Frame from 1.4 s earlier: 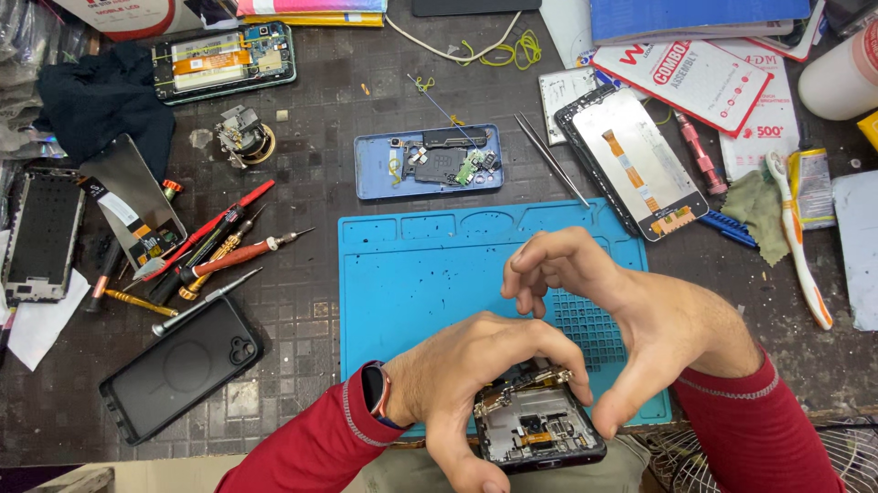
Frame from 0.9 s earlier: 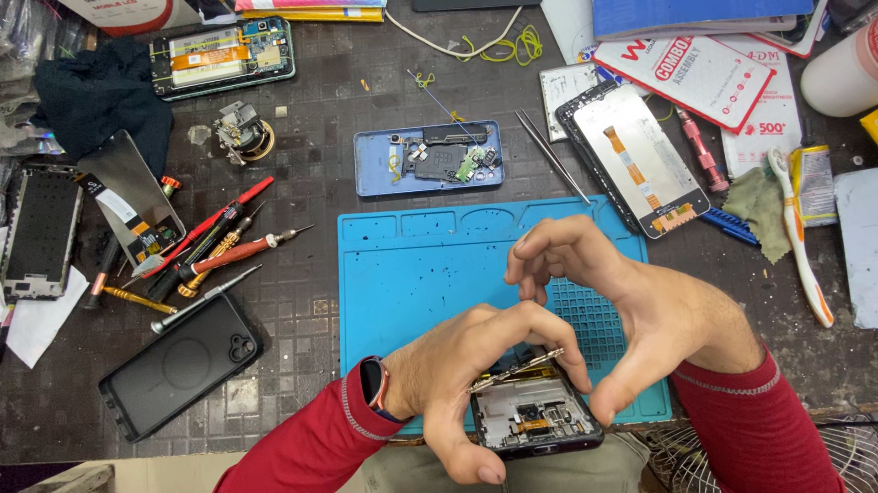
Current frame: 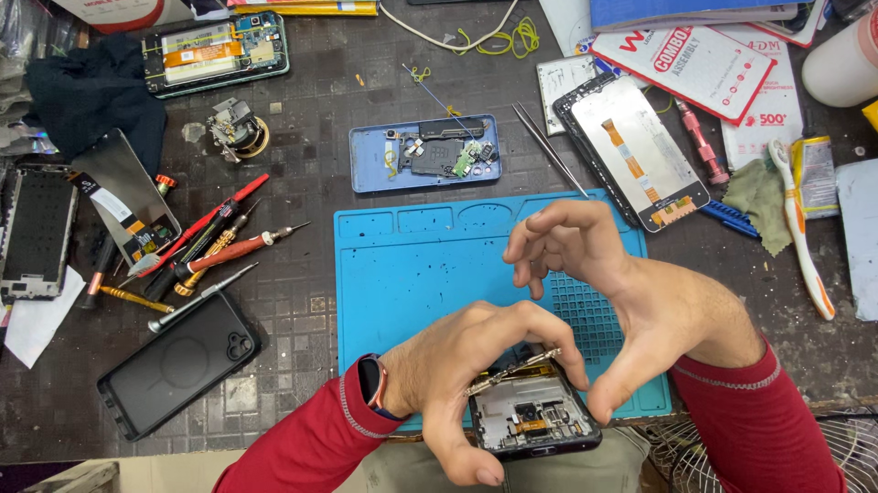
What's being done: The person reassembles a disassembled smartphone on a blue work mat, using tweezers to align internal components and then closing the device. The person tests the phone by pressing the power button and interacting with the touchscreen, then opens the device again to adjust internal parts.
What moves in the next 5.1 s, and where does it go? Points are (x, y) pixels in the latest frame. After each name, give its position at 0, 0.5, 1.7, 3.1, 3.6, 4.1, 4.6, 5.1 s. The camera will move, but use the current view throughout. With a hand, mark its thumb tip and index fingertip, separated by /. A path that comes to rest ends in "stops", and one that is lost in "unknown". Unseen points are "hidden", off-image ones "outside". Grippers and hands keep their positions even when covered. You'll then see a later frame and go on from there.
opened black smartphone with exposed circuit board: (531, 405) (535, 405) (453, 282) (482, 299) (484, 312) (486, 318) (488, 314) (490, 310)
left hand: (499, 483)/(554, 356) (513, 491)/(557, 370) (330, 260)/(449, 231) (420, 221)/(517, 214) (425, 231)/(521, 235) (434, 234)/(521, 221) (442, 245)/(517, 225) (447, 235)/(513, 227)
right hand: (619, 429)/(536, 218) (590, 403)/(518, 239) (489, 316)/(518, 279) (590, 195)/(593, 198) (536, 252)/(500, 212) (539, 252)/(500, 222) (561, 243)/(527, 231) (560, 241)/(529, 231)

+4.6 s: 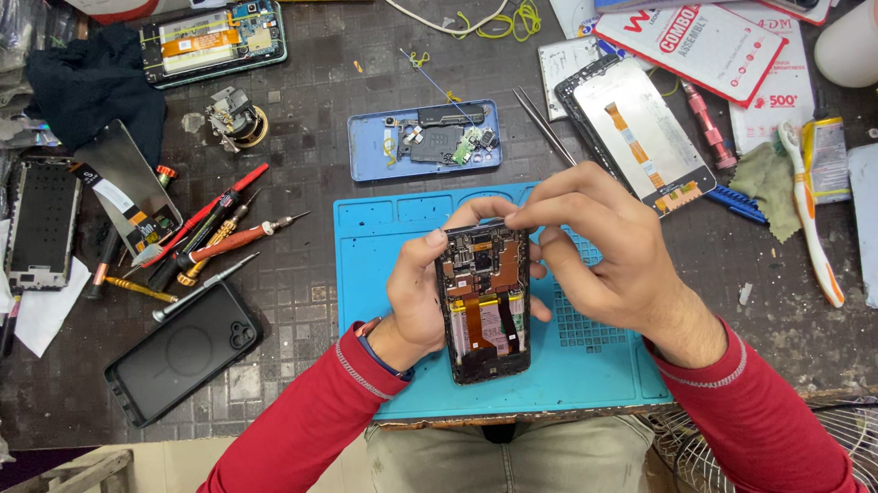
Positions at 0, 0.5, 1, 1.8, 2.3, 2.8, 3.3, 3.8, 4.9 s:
opened black smartphone with exposed circuit board: (484, 301) (487, 298) (491, 296) (501, 313) (513, 321) (514, 328) (517, 322) (494, 280) (496, 286)
left hand: (438, 232)/(515, 212) (444, 222)/(511, 214) (444, 236)/(517, 214) (467, 308)/(534, 247) (493, 332)/(535, 266) (511, 351)/(533, 272) (510, 340)/(529, 268) (449, 218)/(488, 221) (517, 255)/(506, 243)
right hand: (558, 230)/(524, 218) (557, 228)/(526, 218) (555, 267)/(551, 252) (579, 366)/(596, 343) (592, 380)/(616, 352) (601, 388)/(633, 367) (590, 375)/(617, 353) (535, 267)/(549, 234) (561, 260)/(550, 222)

